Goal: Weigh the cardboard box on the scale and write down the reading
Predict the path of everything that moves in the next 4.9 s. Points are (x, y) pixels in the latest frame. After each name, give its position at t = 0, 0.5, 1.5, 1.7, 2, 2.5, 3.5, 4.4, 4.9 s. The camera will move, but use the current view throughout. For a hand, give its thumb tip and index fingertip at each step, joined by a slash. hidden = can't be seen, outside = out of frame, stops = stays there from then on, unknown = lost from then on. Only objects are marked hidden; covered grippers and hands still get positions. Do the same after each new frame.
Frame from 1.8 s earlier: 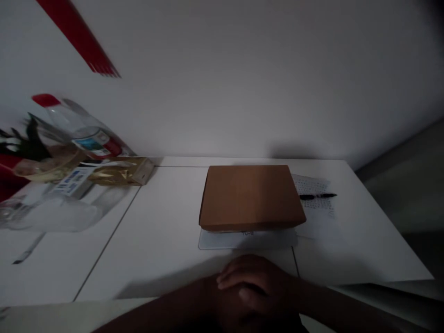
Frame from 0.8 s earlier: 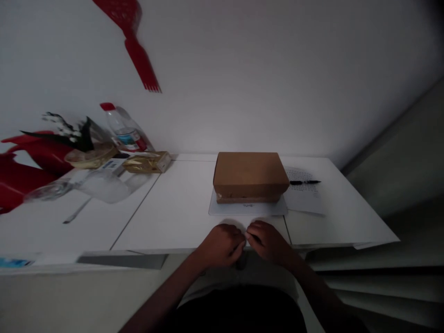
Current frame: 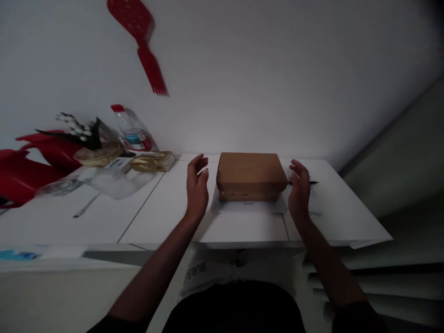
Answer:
brown cardboard box: (251, 176) (252, 175) (227, 167) (213, 167) (191, 173) (172, 185) (174, 188) (164, 191) (164, 191)
black pen: (310, 182) (310, 182) (310, 182) (310, 182) (310, 182) (310, 182) (310, 182) (310, 182) (301, 183)
right hand: (294, 173)/(294, 163) (281, 169)/(275, 168) (255, 158)/(250, 157) (240, 156)/(235, 155) (216, 158)/(213, 158) (196, 169)/(192, 169) unknown

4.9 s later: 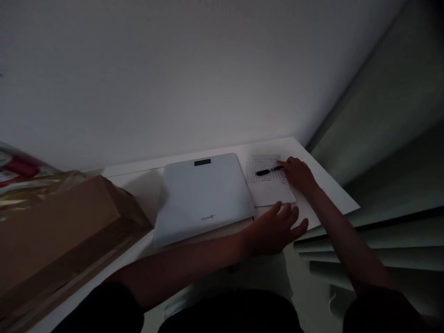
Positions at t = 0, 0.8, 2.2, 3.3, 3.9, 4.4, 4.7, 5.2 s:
black pen: (271, 170) (298, 167) (296, 173) (297, 172) (296, 171) (305, 174) (277, 166) (275, 169)
left hand: (292, 234)/(306, 221) (294, 232)/(298, 210) (294, 231)/(295, 209) stops
right hand: (283, 168)/(278, 161) (287, 164)/(290, 164) (273, 171)/(281, 178) (274, 171)/(281, 178) (275, 171)/(281, 178) (284, 162)/(289, 166) (284, 166)/(283, 160) (283, 168)/(281, 162)

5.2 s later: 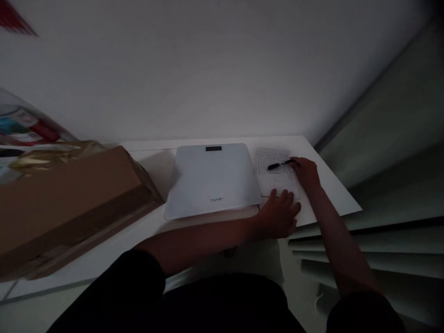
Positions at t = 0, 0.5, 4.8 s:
brown cardboard box: (76, 208) (76, 208) (213, 162)
left hand: (295, 222)/(297, 204) (296, 227)/(306, 216) (160, 170)/(173, 157)
right hand: (291, 164)/(289, 158) (292, 164)/(288, 159) (248, 158)/(242, 152)

